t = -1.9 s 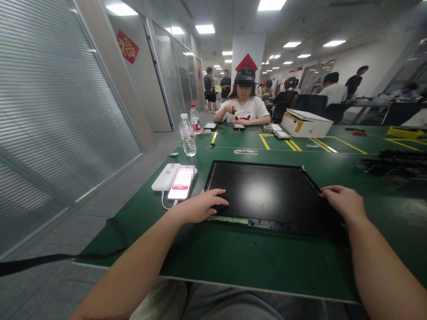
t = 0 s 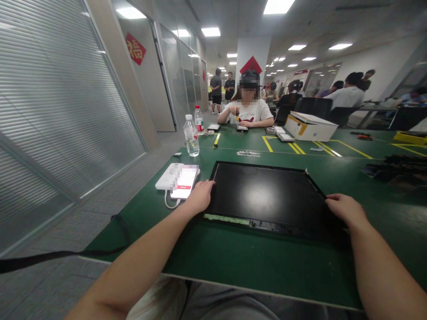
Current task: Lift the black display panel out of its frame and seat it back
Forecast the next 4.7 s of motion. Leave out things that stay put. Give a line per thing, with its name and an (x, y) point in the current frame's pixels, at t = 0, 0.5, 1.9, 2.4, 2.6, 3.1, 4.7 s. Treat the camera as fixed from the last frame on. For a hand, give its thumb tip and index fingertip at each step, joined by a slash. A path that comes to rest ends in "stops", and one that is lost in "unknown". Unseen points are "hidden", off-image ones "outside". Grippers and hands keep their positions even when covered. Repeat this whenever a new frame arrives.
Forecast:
black display panel: (268, 193) (268, 189) (266, 193) (264, 191) (264, 191) (261, 186) (293, 180)
left hand: (205, 192)/(214, 183) (207, 188)/(218, 179) (221, 192)/(218, 179) (220, 191)/(219, 178) (220, 190)/(219, 177) (223, 182)/(222, 168) (220, 180)/(220, 175)
right hand: (326, 201)/(324, 200) (326, 200)/(325, 199) (324, 200)/(324, 200) (323, 200)/(322, 199) (322, 199)/(321, 199) (319, 193)/(321, 189) unknown

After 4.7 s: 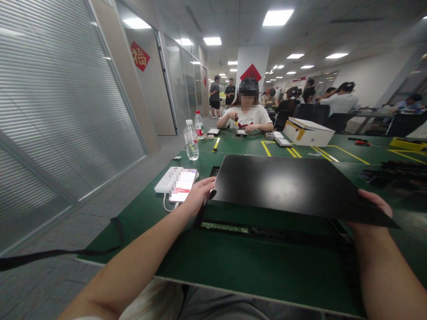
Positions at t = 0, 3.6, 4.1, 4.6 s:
black display panel: (288, 185) hidden (306, 171) (272, 180)
left hand: (218, 184)/(219, 179) (222, 193)/(222, 193) (205, 173)/(216, 179) (198, 171)/(202, 168)

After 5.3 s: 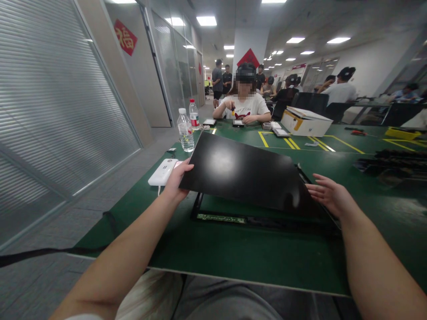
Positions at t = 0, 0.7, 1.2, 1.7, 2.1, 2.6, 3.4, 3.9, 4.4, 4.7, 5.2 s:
black display panel: (246, 173) (257, 180) (260, 183) (261, 187) (261, 187) (261, 187) (262, 185) (261, 188) stops
left hand: (195, 167)/(202, 153) (207, 176)/(210, 168) (208, 183)/(210, 176) (211, 188)/(211, 181) (211, 189)/(215, 181) (212, 189)/(215, 177) (213, 183)/(215, 172) (210, 186)/(210, 178) (209, 188)/(211, 183) stops
right hand: (313, 184)/(311, 176) (317, 180)/(317, 179) (319, 180)/(320, 181) unknown

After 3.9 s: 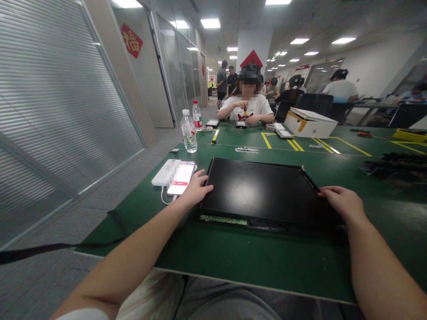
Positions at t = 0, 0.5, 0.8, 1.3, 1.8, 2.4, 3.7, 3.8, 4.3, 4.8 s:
left hand: (213, 187)/(213, 179) (212, 189)/(214, 184) (211, 190)/(213, 186) (211, 190)/(213, 184) (211, 190)/(212, 184) (214, 203)/(218, 188) (213, 214)/(227, 207) (213, 213)/(227, 207) (213, 212)/(227, 207) (213, 201)/(216, 186)

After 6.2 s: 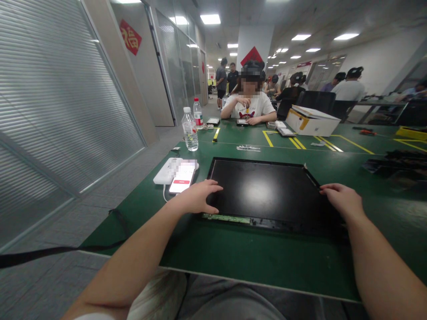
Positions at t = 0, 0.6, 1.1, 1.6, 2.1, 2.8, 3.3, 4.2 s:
left hand: (216, 213)/(223, 189) (215, 193)/(215, 181) (207, 189)/(203, 188) (206, 185)/(205, 192) (213, 172)/(205, 177) (215, 174)/(210, 169) (216, 180)/(219, 174) (223, 183)/(221, 171)

